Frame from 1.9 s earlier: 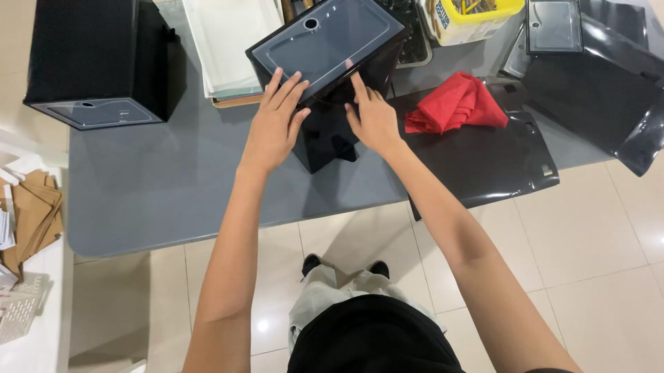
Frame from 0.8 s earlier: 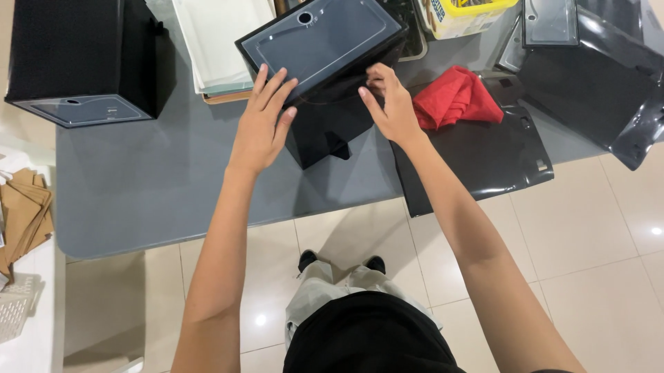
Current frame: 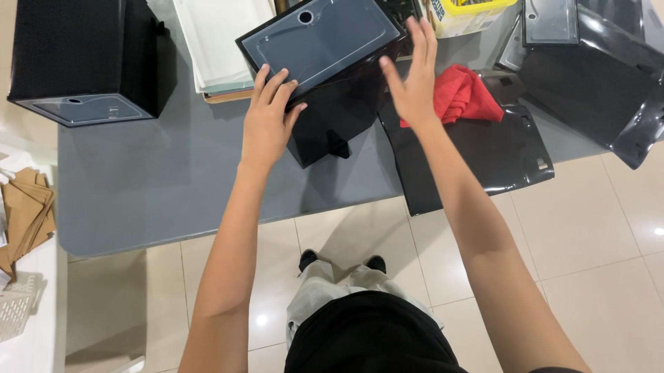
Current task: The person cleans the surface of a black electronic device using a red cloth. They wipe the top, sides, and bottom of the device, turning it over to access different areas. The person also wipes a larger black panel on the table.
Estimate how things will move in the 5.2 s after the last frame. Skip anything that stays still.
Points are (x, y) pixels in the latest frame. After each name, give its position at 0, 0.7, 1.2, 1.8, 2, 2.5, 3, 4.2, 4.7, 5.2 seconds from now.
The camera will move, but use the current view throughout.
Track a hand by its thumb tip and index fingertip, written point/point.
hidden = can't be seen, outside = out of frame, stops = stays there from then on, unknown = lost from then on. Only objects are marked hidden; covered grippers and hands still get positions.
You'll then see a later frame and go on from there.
black plastic box with translucent door: (320, 68) (315, 70) (319, 63) (321, 66) (328, 67) (333, 67) (334, 67) (353, 70) (333, 73) (308, 75)
left hand: (302, 105)/(294, 84) (356, 95)/(350, 50) (369, 85)/(361, 57) (367, 91)/(363, 64) (366, 97)/(365, 71) (386, 108)/(366, 83) (380, 113)/(368, 87) (324, 68)/(316, 71) (286, 69)/(285, 64) (223, 61)/(235, 62)
right hand: (384, 58)/(413, 21) (388, 67)/(388, 41) (389, 81)/(398, 57) (385, 92)/(389, 87) (384, 104)/(390, 98) (397, 108)/(398, 90) (419, 52)/(430, 27) (398, 74)/(392, 67) (378, 68)/(390, 42) (366, 113)/(383, 97)

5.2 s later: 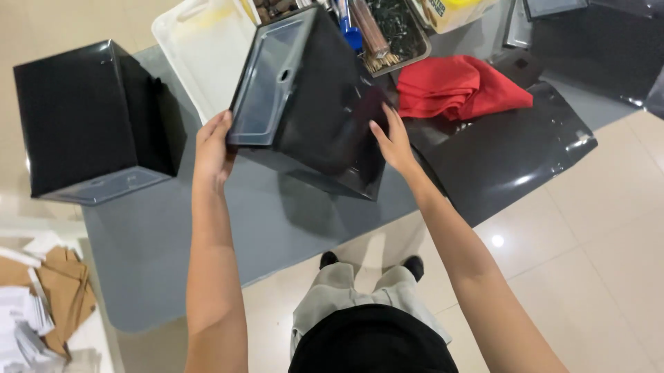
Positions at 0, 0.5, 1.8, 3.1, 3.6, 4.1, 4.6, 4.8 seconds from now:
black plastic box with translucent door: (309, 104) (317, 114) (316, 116) (333, 108) stops
left hand: (227, 113)/(237, 110) (235, 145)/(245, 140) (241, 138)/(251, 140) (276, 155)/(286, 151) (265, 151)/(279, 151) (266, 150)/(278, 152) (267, 146)/(278, 146) (266, 142)/(275, 139)
right hand: (372, 124)/(384, 103) (392, 139)/(392, 135) (399, 127)/(398, 126) (424, 112)/(429, 106) (371, 137)/(436, 101) (377, 139)/(436, 109) (383, 141)/(437, 114) (383, 139)/(438, 116)

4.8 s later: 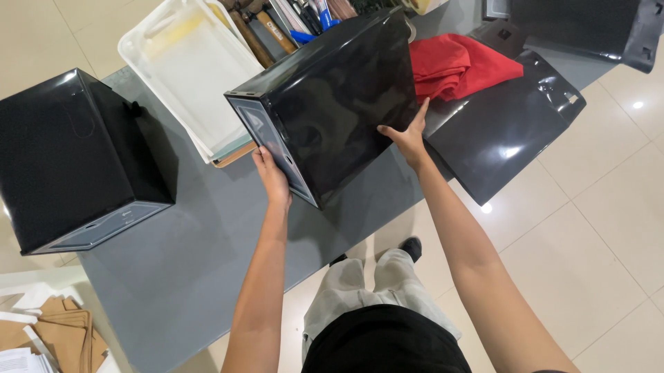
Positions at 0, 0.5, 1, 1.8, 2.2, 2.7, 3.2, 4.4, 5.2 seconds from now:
black plastic box with translucent door: (325, 105) (328, 105) (329, 97) (357, 85) (345, 84) (340, 70) (339, 67) (345, 68) (368, 73)
red cloth: (461, 67) (461, 67) (461, 67) (461, 67) (461, 67) (461, 67) (440, 73) (492, 99) (492, 99)
left hand: (260, 148)/(268, 144) (263, 147)/(273, 146) (279, 141)/(281, 137) (400, 114)/(379, 109) (395, 140)/(385, 123) (407, 118)/(396, 105) (407, 107)/(397, 96) (318, 161)/(296, 158) (314, 143)/(295, 106)
right hand: (379, 129)/(432, 98) (380, 129)/(434, 97) (387, 113)/(404, 93) (452, 67)/(419, 64) (436, 58)/(412, 47) (424, 86)/(427, 67) (439, 93)/(436, 83) (383, 113)/(392, 81) (457, 84)/(448, 50)

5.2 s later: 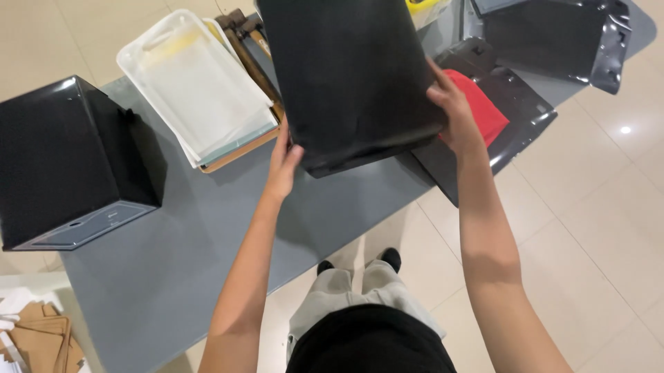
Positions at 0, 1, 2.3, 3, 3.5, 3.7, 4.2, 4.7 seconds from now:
black plastic box with translucent door: (353, 81) (362, 138) (355, 142) (369, 137) (340, 70) (352, 95) (297, 91) (297, 91)
left hand: (303, 145)/(286, 112) (303, 118)/(289, 96) (279, 128)/(301, 118) (325, 143)/(310, 136) (300, 168)/(270, 119) (303, 170)/(272, 130) (256, 175)/(220, 131) (282, 78)/(257, 52)
right hand: (433, 90)/(425, 62) (409, 110)/(426, 75) (348, 140)/(363, 111) (421, 129)/(429, 139) (390, 146)/(400, 111) (374, 157)/(384, 132) (381, 139)/(380, 108) (318, 72)/(314, 36)

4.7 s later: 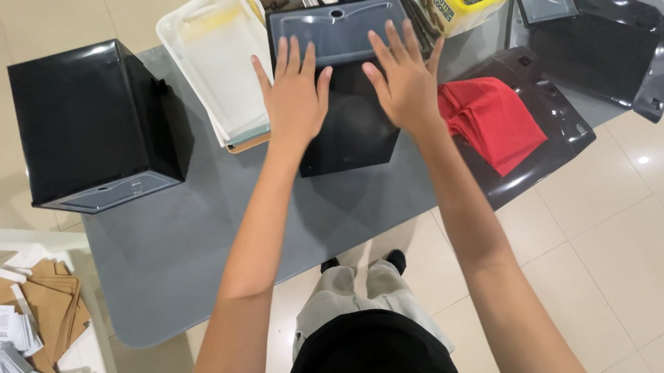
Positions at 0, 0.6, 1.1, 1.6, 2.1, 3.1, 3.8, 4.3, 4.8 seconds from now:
black plastic box with translucent door: (342, 81) (340, 85) (337, 88) (336, 91) (340, 77) (339, 72) (343, 69) (342, 69) (358, 79)
red cloth: (491, 121) (491, 121) (491, 121) (491, 121) (455, 118) (406, 105) (399, 117) (397, 117) (480, 51)
left hand: (331, 70)/(311, 41) (344, 92)/(320, 48) (346, 94)/(319, 54) (345, 98)/(316, 57) (349, 83)/(301, 62) (348, 120)/(369, 84) (347, 118)/(369, 83) (346, 118)/(368, 82) (360, 132)/(360, 76)
right hand: (367, 68)/(370, 32) (337, 84)/(342, 44) (358, 122)/(358, 61) (369, 117)/(355, 72) (442, 134)/(456, 115) (380, 100)/(388, 104) (373, 110)/(378, 102) (372, 111)/(376, 103) (499, 49)/(504, 41)

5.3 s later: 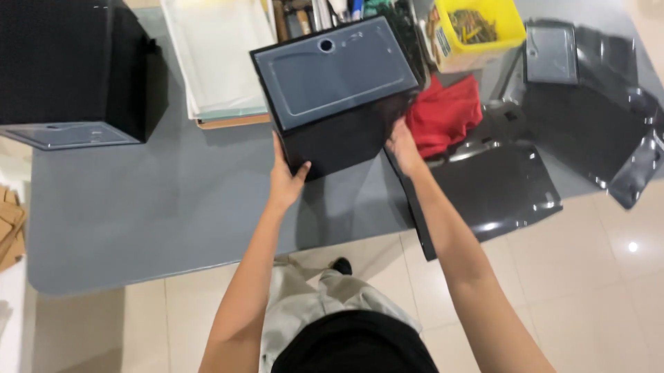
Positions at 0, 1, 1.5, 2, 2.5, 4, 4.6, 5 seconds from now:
black plastic box with translucent door: (335, 95) (194, 136) (311, 144) (227, 104) (84, 52) (108, 80) (108, 80) hidden
left hand: (309, 165)/(268, 132) (146, 215)/(152, 207) (169, 159)/(183, 132) (115, 144)/(157, 146) (1, 81)/(27, 82) (240, 152)/(250, 141) (354, 133)/(352, 118) (424, 142)/(422, 121)
right hand: (398, 121)/(391, 124) (291, 160)/(272, 165) (341, 154)/(330, 152) (311, 142)/(297, 137) (186, 88)/(176, 88) (337, 175)/(337, 167) (417, 183)/(416, 176) (436, 179)/(446, 170)

